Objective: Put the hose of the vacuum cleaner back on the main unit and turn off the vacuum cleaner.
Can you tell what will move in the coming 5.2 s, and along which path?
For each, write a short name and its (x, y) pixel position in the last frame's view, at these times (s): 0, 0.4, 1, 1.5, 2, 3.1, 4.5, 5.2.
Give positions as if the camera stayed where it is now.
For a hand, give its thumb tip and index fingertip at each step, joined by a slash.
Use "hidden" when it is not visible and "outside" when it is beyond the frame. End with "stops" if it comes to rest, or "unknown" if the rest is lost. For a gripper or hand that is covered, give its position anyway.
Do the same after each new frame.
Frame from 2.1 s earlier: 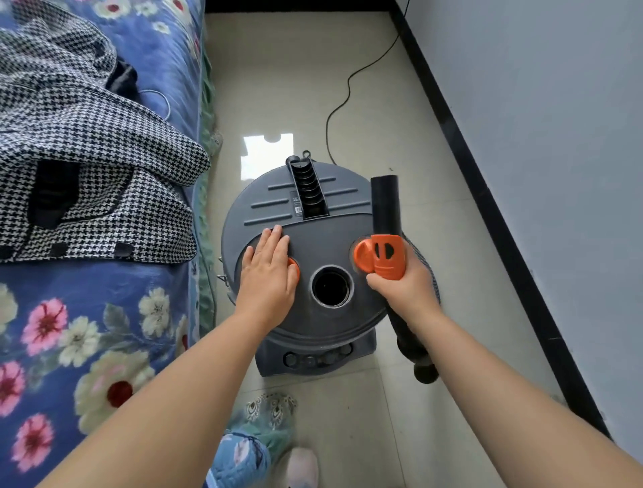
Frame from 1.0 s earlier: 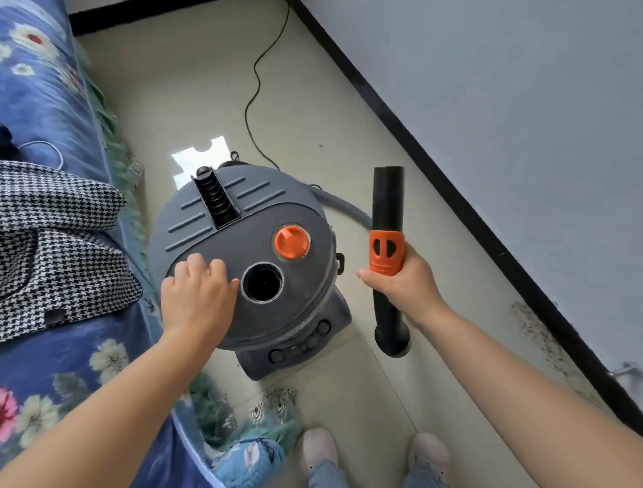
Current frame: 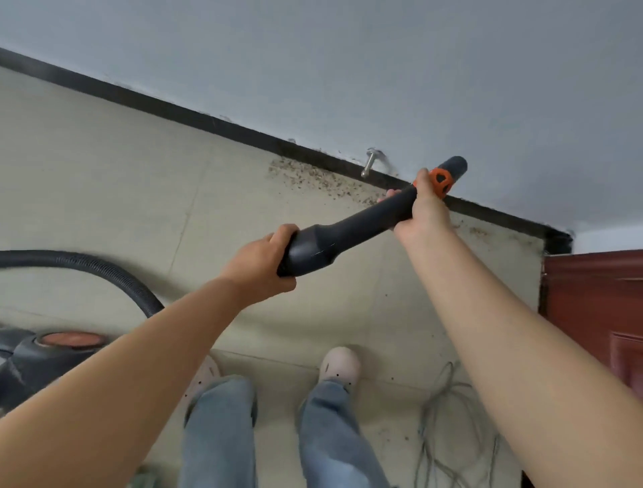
black vacuum hose with orange-collared handle: (357, 227) (316, 220) (300, 200) (260, 203) (224, 205) (235, 186) (270, 195) (219, 193)
left hand: (291, 273)/(296, 228) (273, 247)/(286, 221) (271, 216)/(267, 199) (238, 225)/(230, 210) (211, 223)/(200, 211) (218, 209)/(209, 192) (248, 219)/(244, 203) (202, 217)/(193, 201)
right hand: (412, 162)/(407, 186) (340, 202)/(342, 207) (316, 189)/(322, 200) (276, 178)/(285, 193) (229, 183)/(253, 185) (246, 169)/(259, 173) (283, 179)/(297, 182) (228, 176)/(240, 175)

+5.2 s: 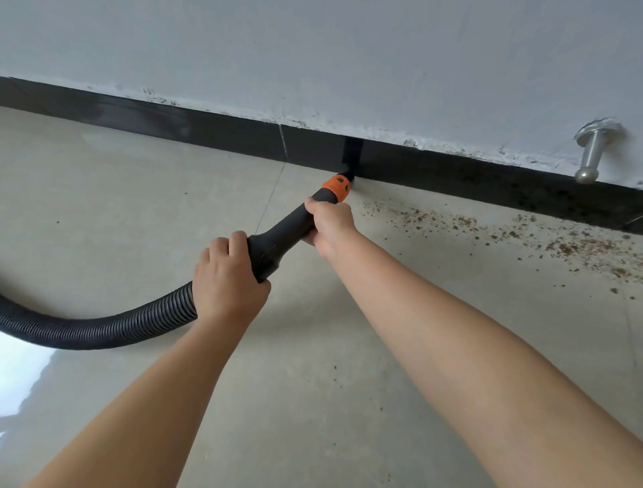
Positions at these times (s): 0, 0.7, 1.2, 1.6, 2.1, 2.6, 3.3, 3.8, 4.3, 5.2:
black vacuum hose with orange-collared handle: (285, 233) (374, 234) (214, 255) (132, 285) (153, 228) (256, 236) (404, 251) (446, 254) (309, 235) (317, 221)
left hand: (252, 278)/(238, 248) (336, 258)/(331, 227) (197, 307)/(169, 284) (123, 336)/(89, 323) (146, 270)/(121, 254) (224, 277)/(226, 246) (365, 285)/(371, 251) (405, 276)/(408, 236) (269, 266)/(258, 239) (280, 245)/(269, 219)
right hand: (301, 204)/(320, 206) (393, 208)/(406, 214) (222, 220)/(236, 219) (132, 248)/(155, 244) (153, 192)/(175, 194) (272, 209)/(293, 217) (429, 228)/(435, 238) (480, 229)/(489, 245) (335, 222)/(353, 226) (336, 206)/(352, 211)

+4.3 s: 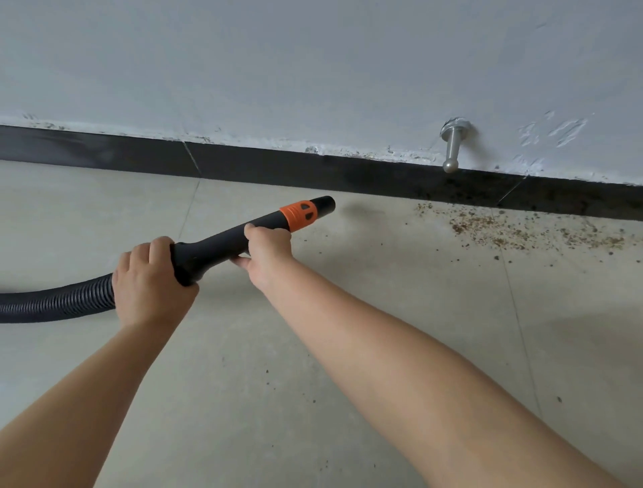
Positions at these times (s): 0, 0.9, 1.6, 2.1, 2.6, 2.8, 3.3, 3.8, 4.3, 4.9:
black vacuum hose with orange-collared handle: (221, 247) (229, 232) (282, 235) (337, 236) (221, 248) (152, 261) (162, 257) (251, 241) (244, 258) (149, 288)
left hand: (184, 283)/(167, 258) (193, 261)/(179, 236) (237, 281)/(232, 249) (291, 287)/(290, 250) (161, 286)/(160, 249) (100, 299)/(90, 265) (106, 293)/(105, 261) (197, 257)/(201, 227) (194, 288)/(195, 254) (91, 324)/(88, 290)
right hand: (242, 231)/(267, 232) (244, 215)/(265, 218) (300, 218)/(319, 223) (353, 221)/(366, 228) (238, 234)/(254, 239) (169, 243)/(193, 246) (176, 240)/(198, 243) (266, 230)/(281, 237) (262, 245)/(274, 251) (166, 273)/(184, 272)

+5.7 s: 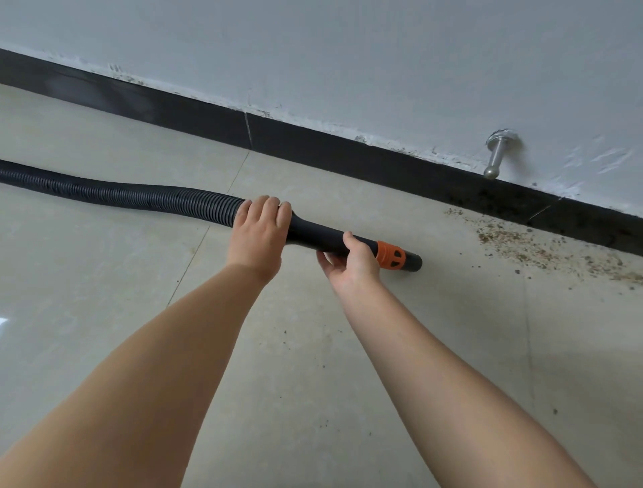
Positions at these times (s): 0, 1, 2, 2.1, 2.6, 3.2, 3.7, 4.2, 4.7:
black vacuum hose with orange-collared handle: (316, 236) (372, 228) (343, 227) (327, 224) (367, 219) (256, 215) (335, 215) (418, 230) (463, 236)
left hand: (260, 244)/(274, 213) (342, 252)/(337, 226) (313, 257)/(308, 229) (296, 254)/(291, 226) (338, 239)/(333, 212) (233, 250)/(221, 222) (300, 244)/(300, 212) (378, 254)/(383, 223) (417, 261)/(425, 229)
right hand: (334, 234)/(339, 239) (394, 209)/(400, 218) (366, 206)/(372, 216) (349, 203)/(357, 212) (385, 198)/(390, 207) (277, 188)/(287, 196) (357, 199)/(360, 205) (443, 213)/(440, 221) (488, 218)/(480, 229)

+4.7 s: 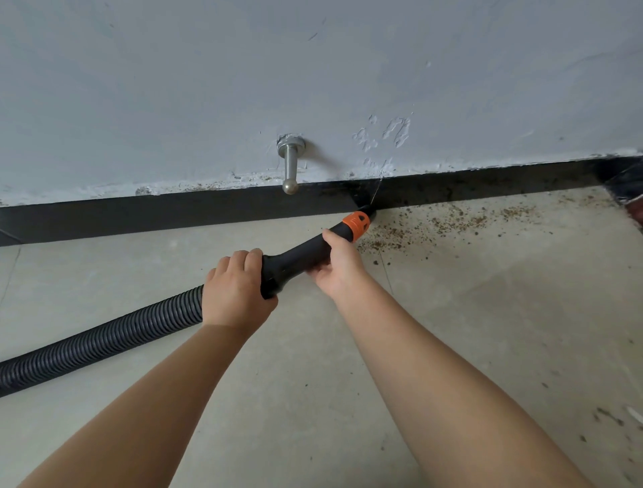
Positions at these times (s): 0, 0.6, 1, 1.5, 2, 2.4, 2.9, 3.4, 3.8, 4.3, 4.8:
black vacuum hose with orange-collared handle: (299, 259) (308, 261) (194, 291) (232, 266) (290, 254) (171, 302) (157, 314) (179, 300) (108, 331) (211, 282) (200, 286)
left hand: (263, 306)/(253, 270) (282, 304)/(268, 273) (170, 331)/(149, 303) (200, 308)/(185, 281) (263, 291)/(248, 261) (149, 342)/(122, 314) (125, 356)/(103, 327) (153, 340)/(125, 316) (78, 371)/(46, 354) (179, 328)/(160, 297) (172, 319)/(159, 285)
right hand: (314, 232)/(319, 240) (321, 233)/(324, 237) (209, 262)/(220, 264) (243, 242)/(250, 245) (301, 228)/(305, 231) (189, 270)/(203, 273) (175, 281)/(189, 287) (194, 265)/(210, 273) (124, 295)/(148, 298) (223, 254)/(237, 258) (218, 267)/(233, 266)

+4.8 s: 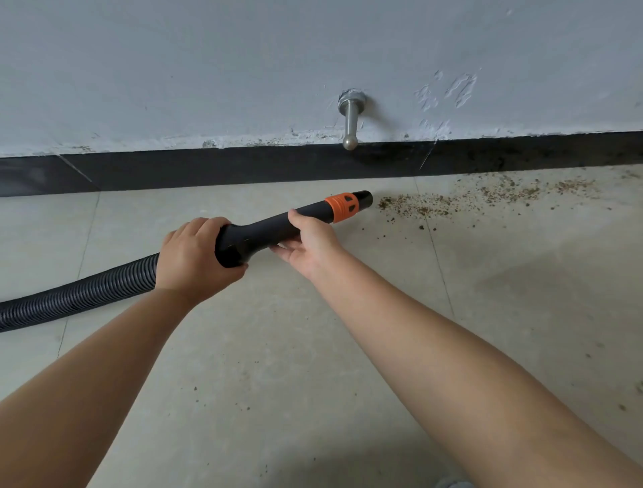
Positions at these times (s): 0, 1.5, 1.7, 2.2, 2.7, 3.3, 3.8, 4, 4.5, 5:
black vacuum hose with orange-collared handle: (263, 233) (222, 231) (195, 242) (246, 226) (239, 234) (261, 243) (287, 233) (299, 229) (315, 219) (317, 222)
left hand: (239, 260)/(228, 229) (200, 265)/(185, 236) (174, 275)/(159, 245) (222, 252)/(210, 227) (207, 262)/(202, 230) (229, 266)/(230, 238) (260, 257)/(254, 232) (271, 253)/(265, 228) (289, 245)/(279, 221) (291, 246)/(283, 223)
right hand: (281, 215)/(291, 218) (235, 210)/(249, 211) (208, 221)/(224, 223) (259, 206)/(267, 213) (255, 216)/(264, 224) (275, 228)/(285, 236) (303, 216)/(313, 227) (315, 211)/(325, 222) (328, 198)/(337, 208) (333, 203)/(341, 216)

